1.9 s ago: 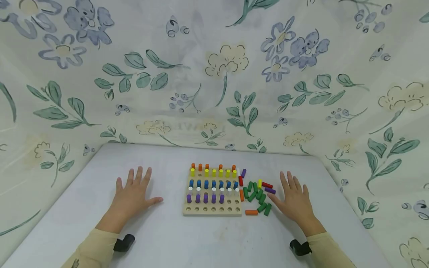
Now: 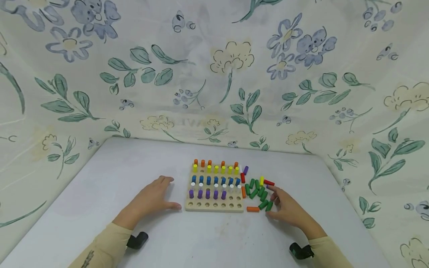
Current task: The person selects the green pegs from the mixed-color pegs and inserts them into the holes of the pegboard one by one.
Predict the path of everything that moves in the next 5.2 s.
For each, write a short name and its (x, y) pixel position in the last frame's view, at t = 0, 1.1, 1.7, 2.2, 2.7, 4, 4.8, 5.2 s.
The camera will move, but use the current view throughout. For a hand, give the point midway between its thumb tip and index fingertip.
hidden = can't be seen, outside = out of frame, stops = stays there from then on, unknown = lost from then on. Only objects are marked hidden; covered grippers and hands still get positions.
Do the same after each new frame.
green peg: (269, 206) hidden (269, 202) (270, 201) (270, 200) (265, 196) (259, 196) (254, 196)
left hand: (168, 193) (179, 195) stops
right hand: (255, 198) (255, 195) (260, 192) (259, 194) (257, 199) (253, 196) (246, 196) (242, 198)

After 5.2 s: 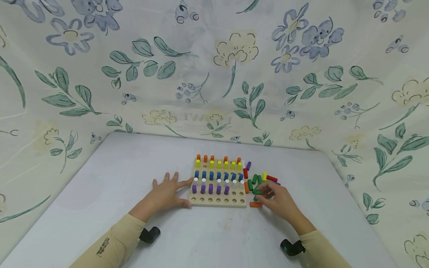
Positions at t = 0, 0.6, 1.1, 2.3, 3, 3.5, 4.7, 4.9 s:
green peg: (257, 192) (251, 193) (246, 194) (236, 194) (230, 195) (226, 195) (215, 194) (213, 194)
right hand: (245, 193) (237, 194) (233, 195) (222, 195) (217, 195) (213, 195) (201, 195) (200, 195)

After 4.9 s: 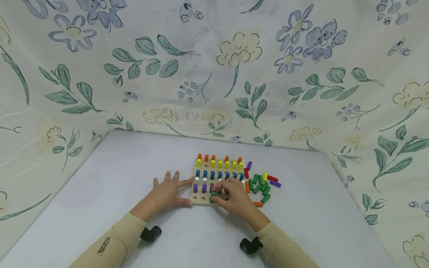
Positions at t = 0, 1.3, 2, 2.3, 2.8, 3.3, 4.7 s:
green peg: (214, 194) (203, 193) (197, 194) stops
right hand: (202, 194) (190, 193) (184, 193) (184, 193) (188, 192) (193, 192) (206, 190)

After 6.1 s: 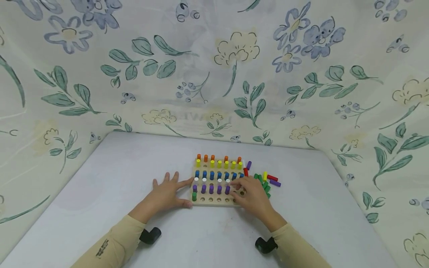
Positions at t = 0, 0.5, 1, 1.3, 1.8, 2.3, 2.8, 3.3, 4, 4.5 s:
right hand: (219, 189) (224, 188) (231, 186) (234, 186) (238, 186) (242, 185) stops

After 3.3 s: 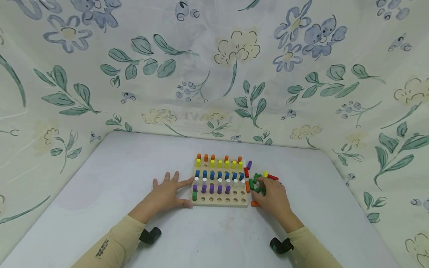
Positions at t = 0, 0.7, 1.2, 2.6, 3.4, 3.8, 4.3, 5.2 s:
green peg: (258, 188) (260, 187) (260, 187) (259, 188) (253, 188) (249, 188) (246, 188) (237, 189)
right hand: (243, 186) (246, 183) (246, 185) (244, 189) (239, 188) (235, 187) (232, 188) (223, 189)

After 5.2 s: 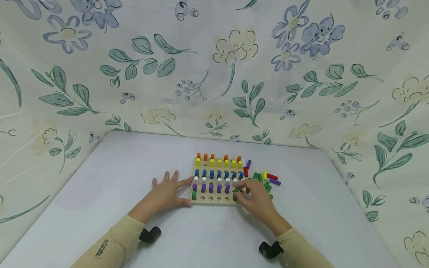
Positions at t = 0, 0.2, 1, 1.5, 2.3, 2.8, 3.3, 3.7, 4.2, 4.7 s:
green peg: (237, 190) (235, 190) (227, 192) (223, 192) (214, 193) (210, 192) (206, 194) (203, 195) stops
right hand: (223, 189) (222, 190) (214, 192) (209, 192) (201, 193) (196, 192) (193, 193) (192, 193) (194, 193) (197, 193)

